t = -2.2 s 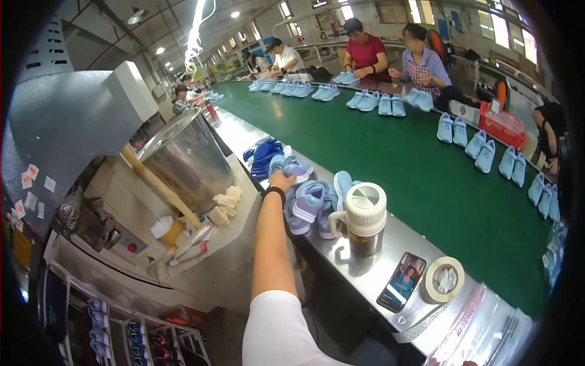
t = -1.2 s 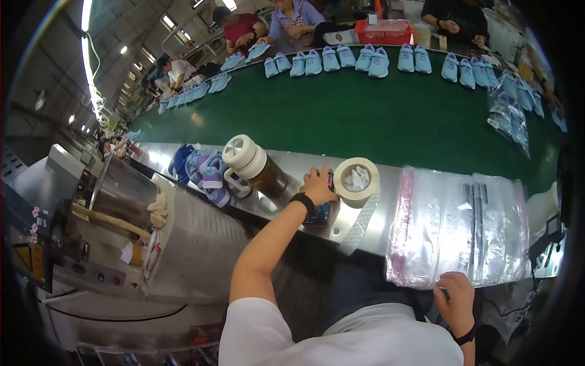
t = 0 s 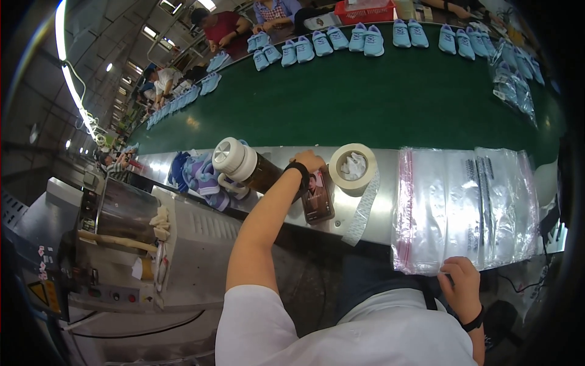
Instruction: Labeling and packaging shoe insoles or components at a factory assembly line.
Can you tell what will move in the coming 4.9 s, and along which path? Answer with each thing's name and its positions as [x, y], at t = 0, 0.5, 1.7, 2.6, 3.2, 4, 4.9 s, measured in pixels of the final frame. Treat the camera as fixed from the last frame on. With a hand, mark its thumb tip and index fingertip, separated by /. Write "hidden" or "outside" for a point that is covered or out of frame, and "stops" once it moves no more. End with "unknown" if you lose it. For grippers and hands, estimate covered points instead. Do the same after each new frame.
left hand: [324, 171]/[313, 167] [323, 171]/[317, 166] [300, 174]/[284, 160] [340, 243]/[338, 244] [349, 254]/[335, 243] [376, 236]/[378, 235] [350, 246]/[351, 247]
right hand: [442, 278]/[447, 270] [443, 281]/[447, 273] [546, 219]/[551, 216] unknown

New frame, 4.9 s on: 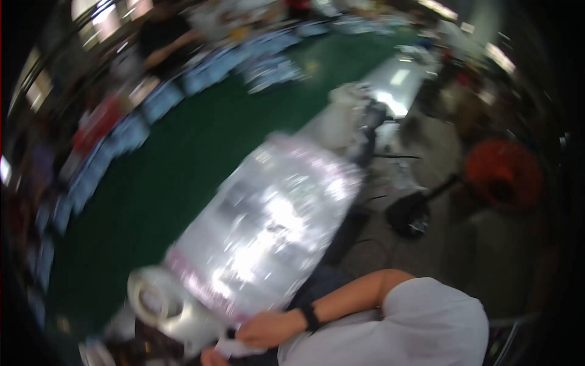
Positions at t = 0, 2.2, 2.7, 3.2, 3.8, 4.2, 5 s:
clear bag with pink strip: [251, 242] [251, 242] [251, 242] [251, 242] [252, 250] stops
left hand: [214, 351]/[217, 349] [237, 324]/[240, 325] [240, 324]/[242, 326] [251, 318]/[243, 305] [273, 318]/[247, 302] [268, 319]/[243, 301] [282, 317]/[257, 303]

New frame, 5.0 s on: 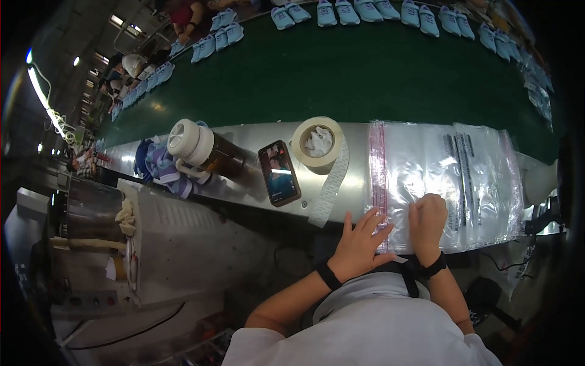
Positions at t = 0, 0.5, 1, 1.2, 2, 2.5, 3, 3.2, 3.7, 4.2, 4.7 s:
clear bag with pink strip: [422, 186] [422, 187] [422, 186] [428, 187] [430, 187] [427, 189] [487, 180] stops
left hand: [392, 256]/[389, 226] [393, 258]/[390, 227] [391, 256]/[390, 226] [397, 233]/[398, 214] [425, 186]/[426, 191] [372, 197]/[386, 196] [304, 230]/[301, 223] [313, 233]/[310, 231] [356, 210]/[365, 209] [372, 238]/[372, 228] [356, 224]/[360, 216]
right hand: [410, 209]/[417, 207] [418, 207]/[423, 208] [418, 208]/[421, 210] [420, 208]/[422, 209] [440, 212]/[443, 206] [421, 230]/[427, 215] [507, 236]/[503, 238] [512, 240]/[516, 240] [374, 248]/[372, 248] [375, 238]/[375, 237] [398, 233]/[400, 231]

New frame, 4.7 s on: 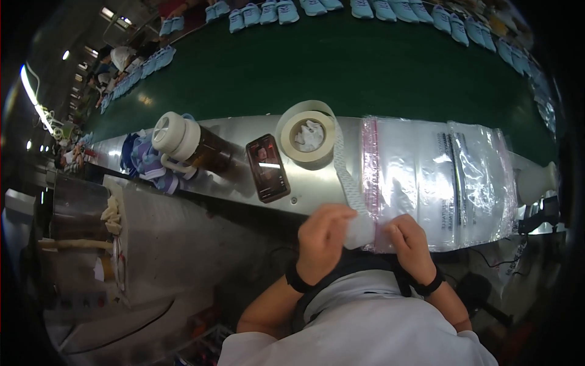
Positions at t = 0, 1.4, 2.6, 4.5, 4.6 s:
clear bag with pink strip: [416, 183] [414, 185] [417, 181] [483, 184] [483, 184]
small white label: [360, 229] hidden [424, 190] hidden hidden
left hand: [349, 223]/[353, 215] [378, 252]/[375, 227] [426, 173]/[426, 181] [366, 237]/[365, 223] [366, 236]/[365, 224]
right hand: [390, 231]/[392, 228] [399, 205]/[407, 199] [423, 221]/[435, 196] [368, 232]/[369, 230] [368, 231]/[369, 230]

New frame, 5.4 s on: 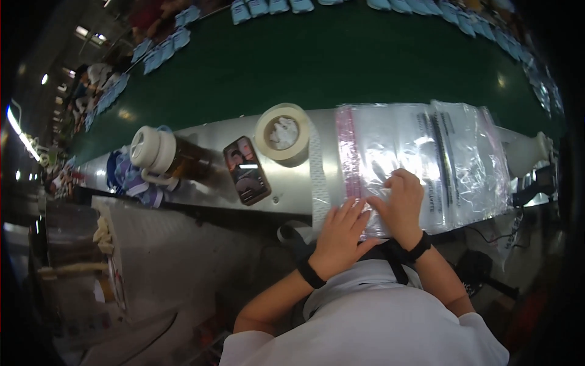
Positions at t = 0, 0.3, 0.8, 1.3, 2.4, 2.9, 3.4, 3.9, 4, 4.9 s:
clear bag with pink strip: [393, 169] [395, 171] [397, 169] [402, 168] [403, 167] [466, 154] [472, 163] stops
left hand: [374, 241]/[369, 213] [372, 243]/[366, 215] [374, 242]/[368, 213] [370, 226]/[366, 206] [349, 176]/[368, 178] [282, 228]/[274, 218] [325, 235]/[329, 232] [299, 168]/[301, 164] [295, 167]/[294, 163] [313, 232]/[316, 231]
right hand: [380, 193]/[390, 189] [391, 193]/[398, 189] [387, 190]/[395, 188] [409, 187]/[411, 188] [385, 221]/[389, 196] [499, 201]/[498, 199] [437, 211]/[433, 202] [385, 236]/[390, 244] [386, 244]/[392, 251] [350, 255]/[355, 252]

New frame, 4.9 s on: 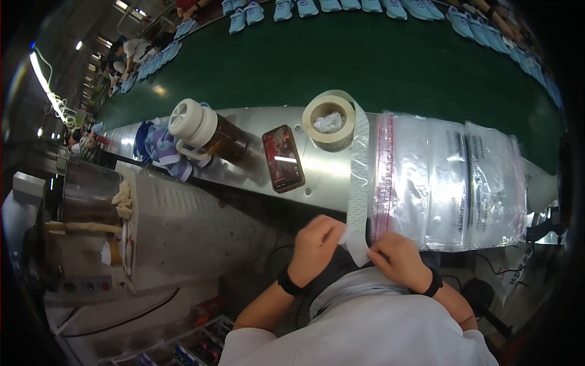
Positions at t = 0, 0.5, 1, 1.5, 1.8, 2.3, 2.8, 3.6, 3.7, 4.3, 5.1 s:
clear bag with pink strip: [426, 181] [426, 181] [433, 184] [433, 183] [434, 181] [433, 180] [434, 180] [433, 182] [437, 180] [431, 181] [492, 188]
small white label: [346, 235] [384, 250] [391, 211] [402, 208] [419, 207] [428, 208] [420, 200] [385, 194] [430, 200] [433, 191] hidden
left hand: [339, 227]/[342, 227] [379, 238]/[383, 220] [390, 201]/[383, 182] [402, 194]/[403, 188] [416, 194]/[420, 187] [421, 195]/[427, 189] [411, 187]/[425, 191] [383, 185]/[387, 173] [424, 181]/[436, 181] [434, 171]/[439, 182] [313, 230]/[309, 217]
right hand: [370, 256]/[375, 254] [411, 239]/[414, 241] [413, 216]/[417, 208] [414, 214]/[417, 209] [422, 204]/[424, 193] [433, 193]/[427, 197] [435, 192]/[429, 196] [435, 196]/[432, 198] [425, 198]/[423, 198] [434, 209]/[439, 195] [518, 225]/[516, 221]

